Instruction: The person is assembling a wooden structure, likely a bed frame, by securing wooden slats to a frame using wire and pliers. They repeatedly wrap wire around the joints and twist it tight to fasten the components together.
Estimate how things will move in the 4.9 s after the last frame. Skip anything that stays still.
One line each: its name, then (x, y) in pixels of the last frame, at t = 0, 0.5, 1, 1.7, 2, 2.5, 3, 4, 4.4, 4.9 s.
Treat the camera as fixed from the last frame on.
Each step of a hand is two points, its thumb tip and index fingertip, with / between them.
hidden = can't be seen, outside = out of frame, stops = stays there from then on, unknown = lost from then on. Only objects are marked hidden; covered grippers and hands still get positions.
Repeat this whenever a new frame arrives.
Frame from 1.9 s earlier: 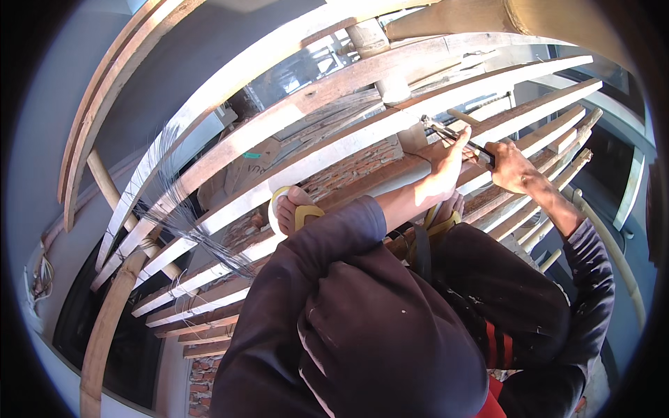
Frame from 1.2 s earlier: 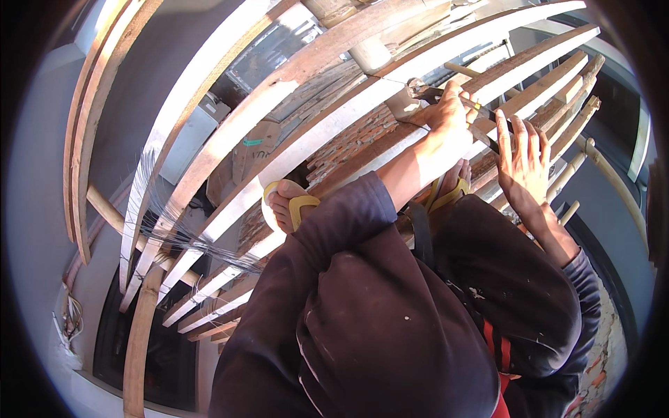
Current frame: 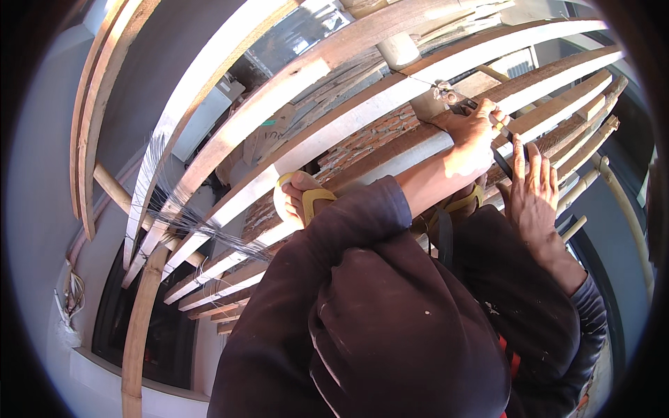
left hand: (493, 100)/(493, 109) (477, 89)/(486, 101) (485, 95)/(487, 113) (485, 96)/(480, 108) (474, 95)/(481, 102) (460, 91)/(469, 106) (464, 91)/(479, 102) (472, 98)/(474, 106) (464, 96)/(469, 98) (469, 96)/(471, 116)
right hand: (516, 174)/(520, 131) (512, 177)/(507, 158) (507, 157)/(508, 162) (522, 172)/(501, 167) (516, 167)/(522, 131) (496, 169)/(496, 158) (507, 175)/(500, 159) (505, 158)/(492, 168) (495, 178)/(509, 132) (483, 185)/(504, 143)

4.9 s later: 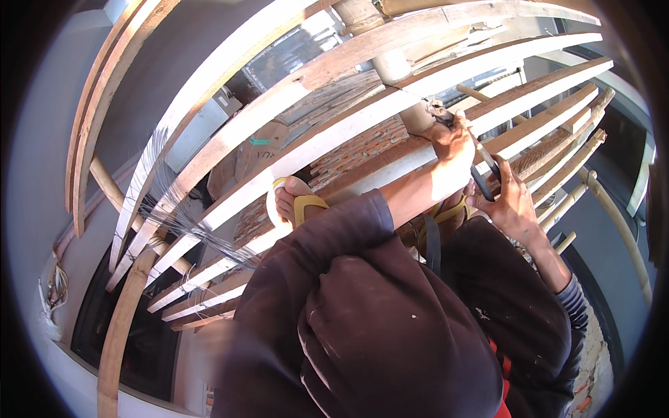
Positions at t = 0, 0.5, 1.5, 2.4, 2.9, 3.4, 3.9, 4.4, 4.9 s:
long metal pincer pliers with black and yellow handles: (467, 142) (469, 147) (476, 142) (473, 147) (475, 142) (473, 143) (471, 152) stops
left hand: (462, 112)/(464, 131) (457, 109)/(465, 126) (470, 109)/(473, 123) (472, 127)/(473, 135) (467, 111)/(471, 119) (469, 120)/(478, 130) (462, 113)/(466, 122) (469, 124)/(472, 129) (461, 129)/(451, 129)
right hand: (475, 195)/(495, 156) (487, 187)/(482, 171) (502, 182)/(506, 141) (492, 181)/(484, 180) (493, 184)/(501, 152) (488, 198)/(507, 154) (486, 193)/(497, 170) (490, 186)/(483, 190) (487, 190)/(472, 187)

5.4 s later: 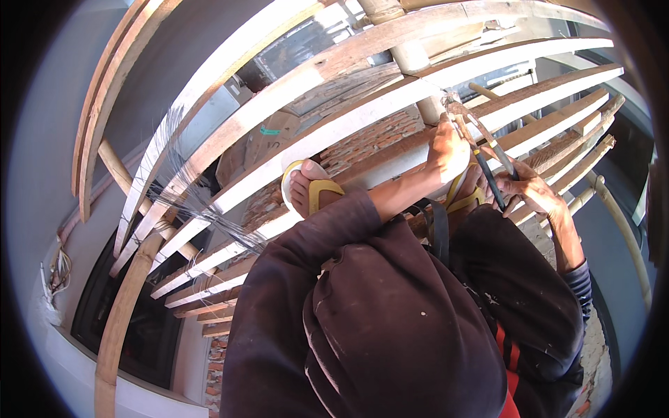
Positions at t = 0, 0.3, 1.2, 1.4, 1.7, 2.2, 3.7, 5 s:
long metal pincer pliers with black and yellow handles: (479, 141) (475, 142) (489, 140) (485, 146) (474, 140) (469, 139) (550, 193) (434, 218)
left hand: (459, 138)/(455, 129) (460, 139)/(459, 129) (440, 121)/(434, 111) (439, 121)/(435, 111) (442, 129)/(445, 112) (445, 128)/(443, 120) (412, 130)/(407, 115) (398, 156)/(392, 147)
right hand: (501, 183)/(489, 151) (488, 182)/(483, 178) (510, 182)/(496, 158) (507, 192)/(492, 166) (496, 194)/(487, 164) (480, 190)/(477, 164) (527, 224)/(535, 207) (424, 252)/(443, 231)

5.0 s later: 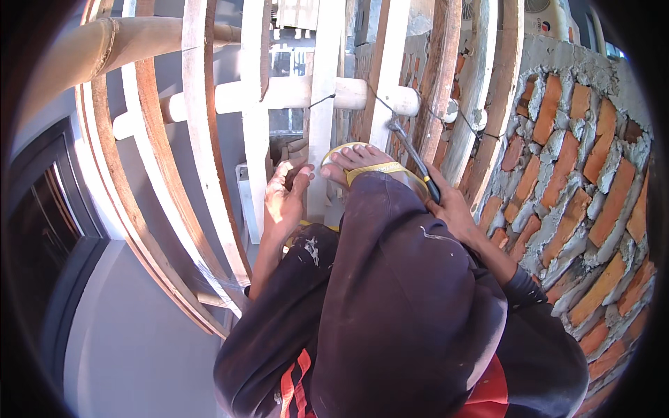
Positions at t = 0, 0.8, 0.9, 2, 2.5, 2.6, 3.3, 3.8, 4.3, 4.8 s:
long metal pincer pliers with black and yellow handles: (415, 157) (450, 139) (420, 149) (392, 123) (385, 110) (375, 87) (373, 89) (355, 76) (388, 99) (385, 74)
left hand: (304, 170)/(304, 162) (308, 169)/(306, 161) (308, 170)/(307, 161) (302, 167)/(301, 158) (297, 170)/(295, 161) (299, 167)/(297, 160) (296, 170)/(293, 165) (295, 174)/(291, 168) (296, 181)/(293, 174) (298, 182)/(294, 172)
right hand: (433, 196)/(437, 158) (434, 193)/(441, 153) (430, 198)/(433, 157) (413, 165)/(412, 125) (421, 83)/(381, 81) (421, 70)/(380, 70) (422, 71)/(375, 66) (416, 62)/(372, 58) (418, 78)/(398, 57) (411, 42)/(387, 35)

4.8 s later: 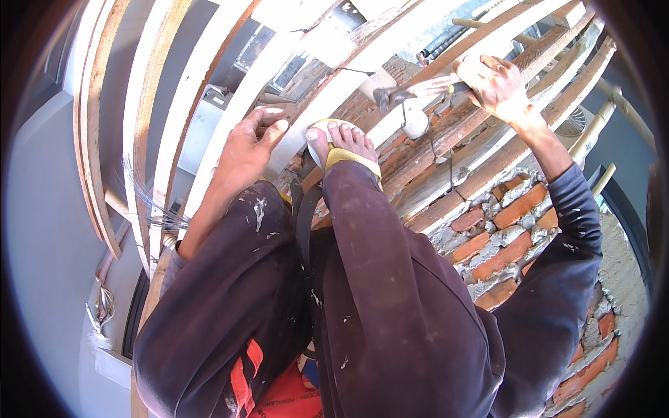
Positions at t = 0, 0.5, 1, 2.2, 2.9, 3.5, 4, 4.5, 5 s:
long metal pincer pliers with black and yellow handles: (422, 90) (421, 75) (420, 71) (354, 95) (372, 36) (374, 20) (367, 25) (476, 117) (449, 209)
left hand: (280, 128)/(281, 117) (276, 127)/(279, 115) (277, 126)/(277, 115) (260, 109)/(245, 89) (277, 125)/(239, 88) (284, 128)/(243, 88) (284, 129)/(241, 89) (282, 116)/(240, 83) (296, 145)/(286, 115)
right hand: (463, 84)/(453, 64) (462, 69)/(448, 54) (459, 67)/(443, 48) (342, 123)/(334, 104) (415, 23)/(403, 9) (414, 11)/outside (414, 18)/outside (459, 157)/(468, 136) (423, 232)/(447, 216)

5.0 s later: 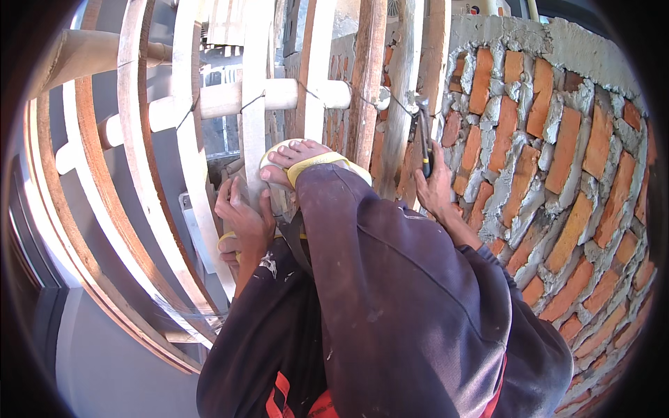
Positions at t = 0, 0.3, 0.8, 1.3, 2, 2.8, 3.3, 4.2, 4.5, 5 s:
long metal pincer pliers with black and yellow handles: (424, 136) (424, 138) (413, 145) (399, 142) (451, 135) (434, 153) (424, 147) (439, 149) stops
left hand: (264, 191)/(236, 176) (260, 189)/(233, 176) (255, 188)/(228, 175) (254, 187)/(229, 175) stops
right hand: (420, 171)/(429, 142) (412, 170)/(425, 138) (409, 174)/(422, 140) (403, 177)/(412, 146) (439, 167)/(453, 146) (429, 179)/(444, 158) stops

